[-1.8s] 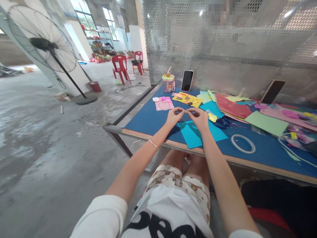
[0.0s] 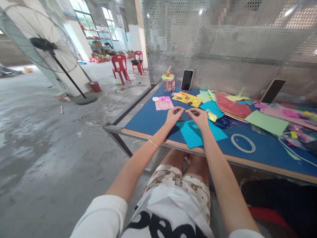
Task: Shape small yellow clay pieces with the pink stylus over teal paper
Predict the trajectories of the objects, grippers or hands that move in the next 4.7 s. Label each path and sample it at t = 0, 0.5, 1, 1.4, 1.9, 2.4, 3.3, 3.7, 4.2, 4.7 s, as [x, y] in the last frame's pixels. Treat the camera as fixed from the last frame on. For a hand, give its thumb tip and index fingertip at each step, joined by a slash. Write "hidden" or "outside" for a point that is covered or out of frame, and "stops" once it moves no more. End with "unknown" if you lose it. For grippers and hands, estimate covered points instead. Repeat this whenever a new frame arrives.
small yellow clay piece: [185, 110] [186, 110] [187, 110] [188, 110] [187, 110] [187, 111] [186, 110] [185, 116] [185, 123] [185, 124]
left hand: [186, 109]/[185, 111] [187, 111]/[186, 111] [187, 112]/[186, 111] [186, 113]/[185, 111] [187, 113]/[186, 113] [187, 112]/[185, 112] [187, 110]/[184, 112] [185, 115]/[183, 117] [183, 124]/[184, 123] [179, 127]/[184, 125]
right hand: [188, 111]/[188, 112] [188, 111]/[188, 112] [189, 111]/[188, 112] [189, 110]/[189, 112] [188, 110]/[188, 111] [188, 110]/[188, 112] [187, 111]/[187, 112] [194, 107]/[191, 109] [193, 108]/[190, 111] [192, 108]/[190, 111]

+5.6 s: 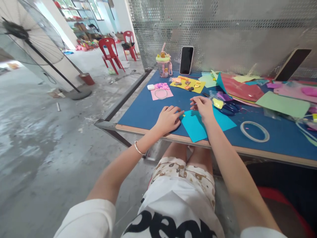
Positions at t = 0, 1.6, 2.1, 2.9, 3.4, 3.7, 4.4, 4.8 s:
teal paper sheet: [201, 126] [201, 126] [208, 132] [204, 122] [199, 120] [203, 121] [197, 121] [199, 120]
white tape roll: [255, 132] [255, 132] [255, 132] [255, 132] [213, 101] [168, 101] [171, 101] [171, 101]
left hand: [179, 118]/[185, 113] [179, 117]/[188, 106] [188, 134]/[194, 132] [189, 133]/[192, 131] [180, 129]/[186, 127] [176, 128]/[183, 126] [176, 119]/[179, 117] [159, 102]/[162, 98]
right hand: [193, 97]/[191, 100] [202, 103]/[198, 101] [196, 108]/[195, 103] [220, 113]/[222, 109] [209, 107]/[203, 101] [170, 102]/[166, 101] [208, 106]/[212, 97] [204, 111]/[206, 99]

